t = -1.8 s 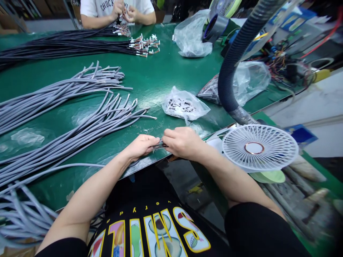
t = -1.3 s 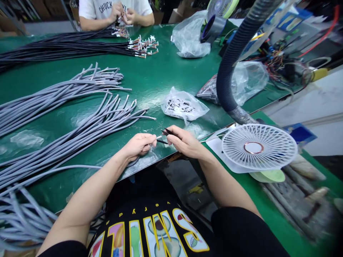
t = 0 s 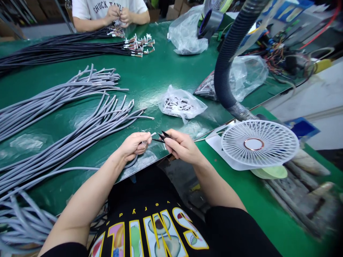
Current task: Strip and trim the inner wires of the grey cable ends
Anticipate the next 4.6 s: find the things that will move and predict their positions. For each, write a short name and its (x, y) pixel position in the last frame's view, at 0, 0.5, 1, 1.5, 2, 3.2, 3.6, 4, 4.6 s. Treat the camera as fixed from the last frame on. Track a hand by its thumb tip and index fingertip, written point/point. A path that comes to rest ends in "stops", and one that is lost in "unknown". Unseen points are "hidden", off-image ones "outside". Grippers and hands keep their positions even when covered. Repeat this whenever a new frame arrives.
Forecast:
grey cable: (85, 168) (84, 168) (86, 167) (86, 167) (85, 170) (90, 171) (91, 170) (96, 165) (96, 166)
small black thread snips: (166, 136) (163, 137) (161, 138) (159, 144) (166, 133) (169, 127) (172, 142) (170, 125) (170, 126)
left hand: (155, 133)/(149, 143) (155, 134)/(150, 144) (157, 135)/(151, 145) (161, 141)/(153, 150) (157, 136)/(154, 143) (157, 141)/(156, 146) (158, 140)/(159, 143) (159, 145)/(161, 145) (157, 140)/(157, 140)
right hand: (164, 138)/(163, 142) (161, 140)/(161, 144) (161, 137)/(157, 135) (162, 143)/(165, 145) (157, 141)/(159, 142) (157, 133)/(160, 135) (162, 139)/(160, 143) (160, 129)/(162, 133) (156, 129)/(158, 133)

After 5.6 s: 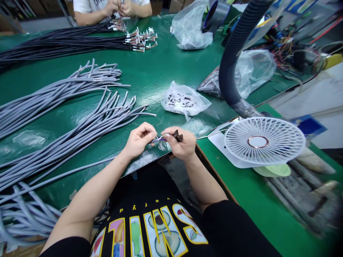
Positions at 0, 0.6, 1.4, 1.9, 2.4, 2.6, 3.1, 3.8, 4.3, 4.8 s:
grey cable: (96, 163) (96, 164) (96, 163) (98, 162) (98, 162) (97, 165) (94, 168) (98, 175) (98, 177) (99, 168)
small black thread snips: (178, 136) (180, 140) (198, 152) (190, 145) (186, 148) (187, 142) (165, 134) (177, 120) (174, 119) (158, 130)
left hand: (157, 133)/(154, 135) (157, 137)/(154, 139) (161, 145)/(163, 143) (160, 146)/(163, 144) (159, 144)/(162, 142) (160, 141)/(162, 138) (155, 132)/(158, 126) (155, 141)/(158, 138) (158, 126)/(155, 125) (151, 125)/(147, 125)
right hand: (164, 133)/(161, 137) (167, 138)/(162, 140) (182, 151)/(176, 140) (180, 143)/(173, 138) (171, 148)/(168, 141) (174, 142)/(170, 134) (164, 139)/(163, 130) (167, 121)/(164, 126) (166, 119)/(162, 125) (158, 136)/(157, 124)

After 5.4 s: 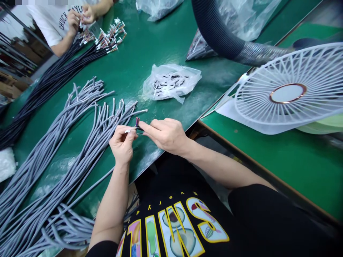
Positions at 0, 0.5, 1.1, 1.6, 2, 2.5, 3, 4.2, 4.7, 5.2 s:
grey cable: (96, 183) (97, 182) (100, 178) (100, 177) (92, 190) (87, 197) (86, 199) (80, 206) (71, 217) (70, 217)
small black thread snips: (141, 129) (143, 130) (156, 111) (163, 126) (169, 139) (158, 145) (158, 130) (148, 123) (147, 129) (145, 131)
left hand: (134, 130)/(133, 131) (133, 128)/(131, 131) (140, 132)/(140, 126) (158, 144)/(159, 143) (153, 140)/(154, 137) (143, 136)/(146, 129) (146, 139)/(146, 137) (137, 141)/(135, 138) (132, 143)/(132, 148) (141, 150)/(139, 134)
right hand: (144, 132)/(139, 122) (146, 134)/(142, 125) (145, 112)/(151, 117) unknown

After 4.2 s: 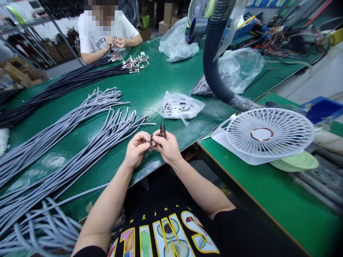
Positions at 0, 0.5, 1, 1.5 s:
grey cable: (94, 189) (84, 198) (81, 199) (83, 192)
small black thread snips: (163, 132) (161, 136) (159, 138) hidden
left hand: (152, 144)/(148, 141) (148, 144)/(144, 150) (152, 153)/(150, 140) (151, 152)/(152, 147)
right hand: (153, 137)/(154, 139) (151, 140)/(152, 142) (150, 145)/(153, 145) (161, 142)/(157, 142)

